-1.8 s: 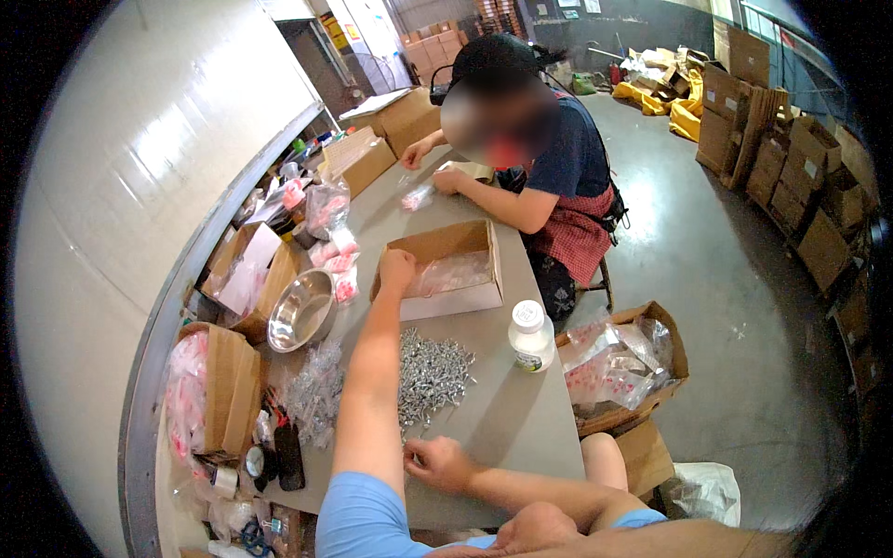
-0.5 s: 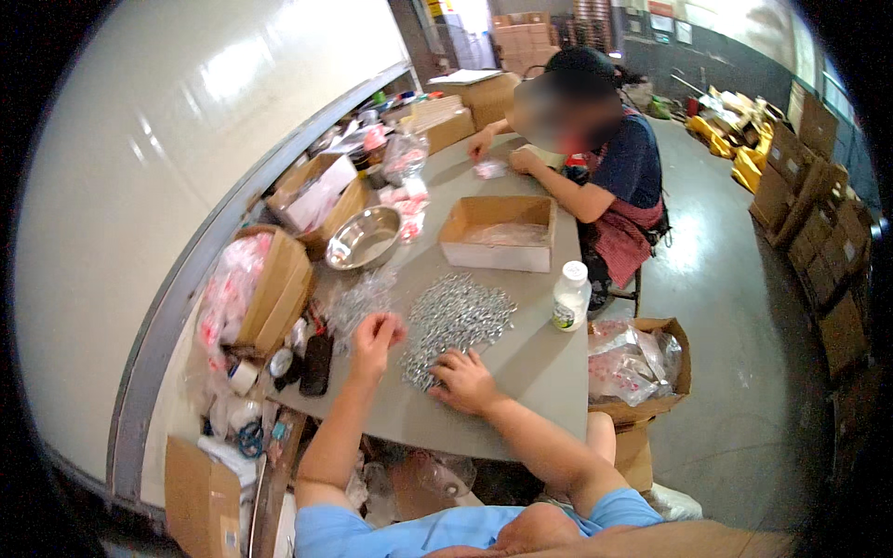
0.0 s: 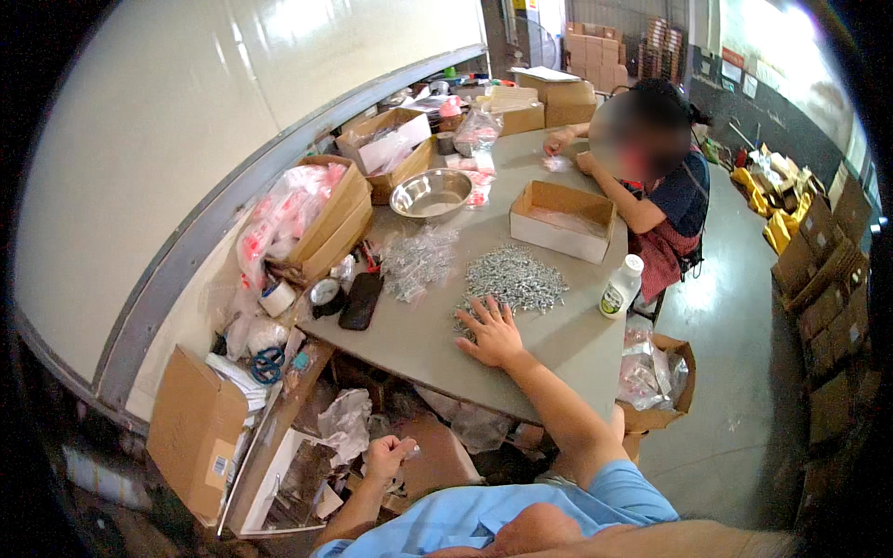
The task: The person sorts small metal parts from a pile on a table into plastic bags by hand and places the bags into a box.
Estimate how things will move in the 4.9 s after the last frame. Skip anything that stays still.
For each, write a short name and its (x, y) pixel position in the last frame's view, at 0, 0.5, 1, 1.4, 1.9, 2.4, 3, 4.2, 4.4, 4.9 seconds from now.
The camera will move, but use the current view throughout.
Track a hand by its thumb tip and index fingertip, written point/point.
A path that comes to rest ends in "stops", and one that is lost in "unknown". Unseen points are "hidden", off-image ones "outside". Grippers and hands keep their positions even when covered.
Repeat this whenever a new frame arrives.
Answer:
small clear zip bag: (410, 451) (472, 468) (492, 460) (484, 456) (485, 456) (487, 455) stops
left hand: (412, 443)/(412, 447) (472, 463)/(469, 464) (500, 458)/(500, 446) stops
right hand: (460, 342)/(466, 312) (489, 389)/(499, 348) (510, 399)/(514, 363) (512, 395)/(513, 370) (513, 392)/(515, 366) (509, 396)/(513, 388) (495, 395)/(499, 385) (481, 381)/(483, 369) (480, 396)/(481, 386) (482, 367)/(495, 344)

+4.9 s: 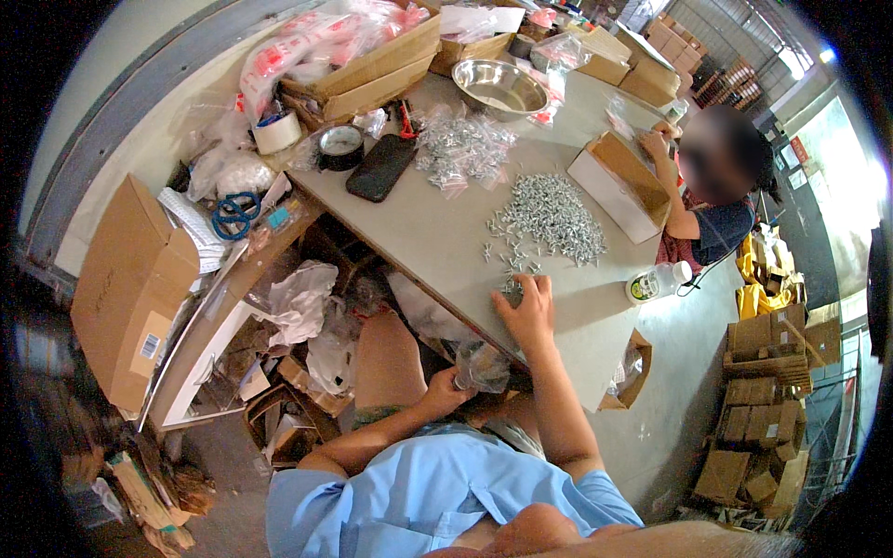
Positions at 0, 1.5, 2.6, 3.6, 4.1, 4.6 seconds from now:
small clear zip bag: (463, 386) (441, 385) (471, 343) hidden hidden hidden
small clear zip bag: hidden hidden hidden (598, 181) (607, 153) (506, 219)
left hand: (475, 391)/(475, 374) (459, 384)/(455, 373) (472, 338)/(467, 335) (596, 183)/(591, 177) (606, 148)/(608, 147) (513, 211)/(505, 214)
right hand: (498, 296)/(518, 276) (488, 354)/(489, 345) (482, 349)/(485, 342) (530, 268)/(533, 270) (530, 269)/(536, 266) (516, 297)/(512, 273)

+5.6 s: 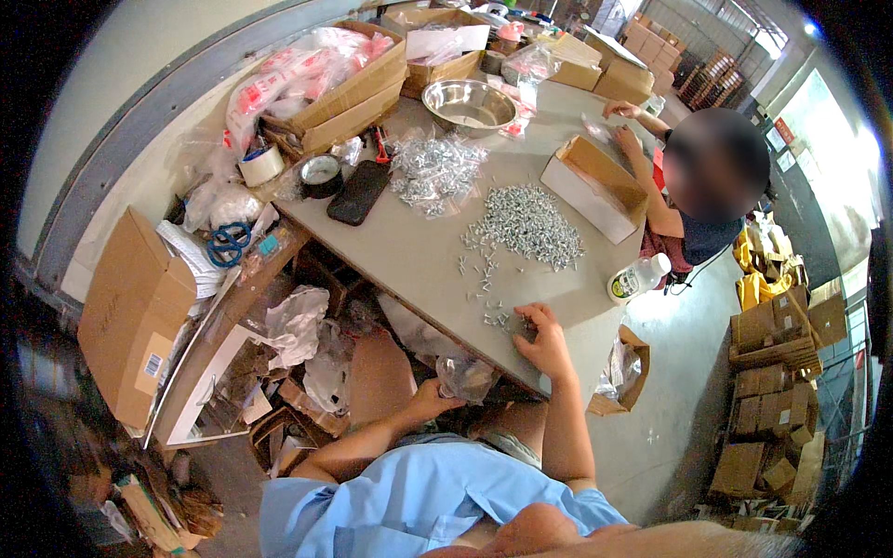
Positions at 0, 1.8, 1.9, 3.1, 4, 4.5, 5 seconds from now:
right hand: (519, 338)/(520, 310) (495, 349)/(494, 338) (494, 344)/(493, 332) (487, 292)/(490, 282) (491, 282)/(497, 273) (491, 311)/(495, 304) (486, 357)/(491, 354)

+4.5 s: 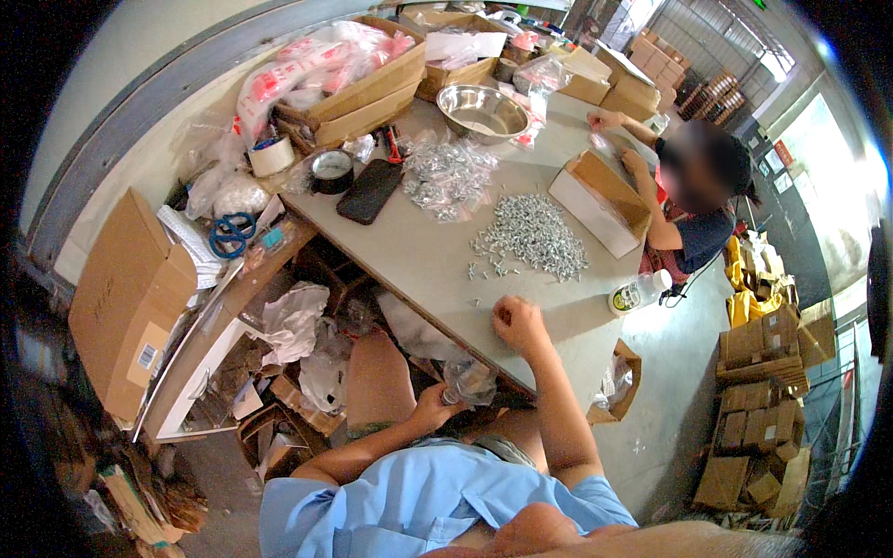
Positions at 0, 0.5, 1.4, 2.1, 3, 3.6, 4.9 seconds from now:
small clear zip bag: (452, 400) (446, 402) (439, 379) hidden hidden hidden hidden
small clear zip bag: hidden hidden hidden hidden (581, 201) (592, 182) (387, 365)
left hand: (467, 403)/(464, 388) (465, 403)/(464, 391) (444, 379)/(441, 376) (445, 189)/(439, 184) (582, 201)/(576, 194) (591, 182)/(587, 174) (398, 346)/(391, 351)
right hand: (496, 318)/(500, 311) (491, 363)/(495, 360) (453, 390)/(458, 383) (494, 300)/(496, 292) (458, 290)/(467, 257) (459, 280)/(471, 254) (472, 278)/(493, 250)

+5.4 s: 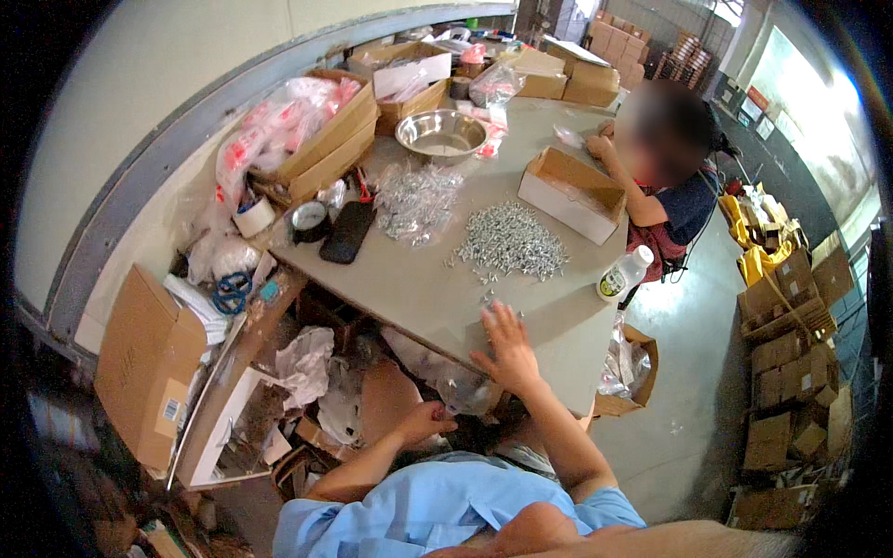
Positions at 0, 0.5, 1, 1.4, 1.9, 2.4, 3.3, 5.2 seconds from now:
left hand: (456, 426)/(452, 416) (471, 419)/(471, 404) (471, 413)/(464, 397) (474, 415)/(467, 398) (472, 413)/(465, 396) (470, 412)/(461, 398) stops
right hand: (475, 352)/(488, 312) (494, 352)/(503, 326) (504, 350)/(507, 338) (490, 372)/(491, 363) (484, 339)/(489, 329) (501, 316)/(508, 298) (484, 288)/(489, 273) (478, 367)/(480, 361)

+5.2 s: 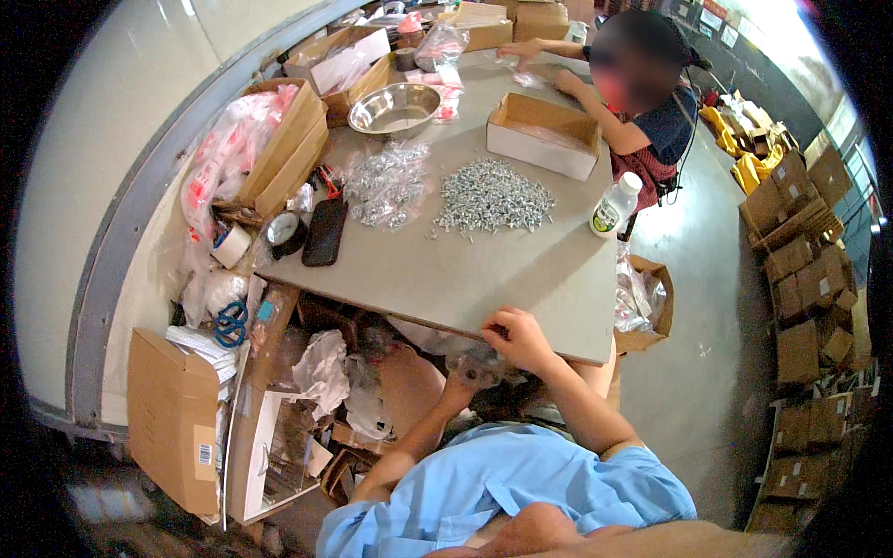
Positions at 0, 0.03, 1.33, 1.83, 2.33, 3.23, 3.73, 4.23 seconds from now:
small clear zip bag: (467, 382) (468, 381) (443, 364) hidden hidden hidden hidden hidden
pile of small silver screws: (494, 197) (494, 197) (494, 197) (494, 197) (492, 195) (488, 197) (491, 206) (487, 218)
left hand: (487, 376)/(480, 370) (487, 378)/(479, 372) (437, 357)/(437, 359) (364, 224)/(365, 218) (443, 263)/(419, 225) (499, 265)/(486, 220) (496, 284)/(486, 238) (504, 300)/(491, 251)
right hand: (486, 334)/(487, 328) (487, 334)/(487, 327) (455, 371)/(459, 365) (504, 329)/(509, 326) (521, 223)/(531, 207) (495, 230)/(500, 208) (504, 265)/(519, 234) (541, 246)/(545, 231)

